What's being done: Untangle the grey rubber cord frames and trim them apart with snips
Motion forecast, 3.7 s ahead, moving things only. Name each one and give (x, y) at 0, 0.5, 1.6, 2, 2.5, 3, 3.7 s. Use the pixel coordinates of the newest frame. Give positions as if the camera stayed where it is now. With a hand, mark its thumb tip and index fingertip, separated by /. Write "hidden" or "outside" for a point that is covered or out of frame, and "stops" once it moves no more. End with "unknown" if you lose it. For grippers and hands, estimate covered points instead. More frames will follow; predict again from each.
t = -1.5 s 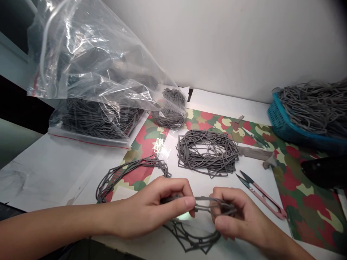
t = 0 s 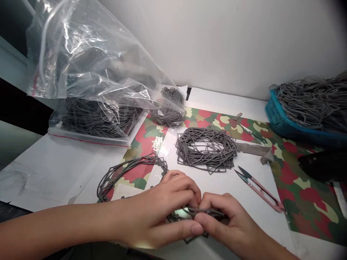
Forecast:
grey rubber cord frame: (194, 215) (193, 201) (192, 213) (194, 209) (193, 217) (196, 214) (200, 207)
left hand: (203, 234)/(197, 226) (181, 181)/(165, 200) (182, 201)/(170, 194) (181, 210)/(176, 187) (185, 221)/(174, 191) (183, 212)/(186, 184) (186, 205)/(193, 206)
right hand: (193, 217)/(207, 229) (210, 195)/(202, 215) (211, 209)/(212, 223) (223, 217)/(230, 222) (211, 222)/(214, 243) (213, 214)/(225, 230) (225, 201)/(237, 215)

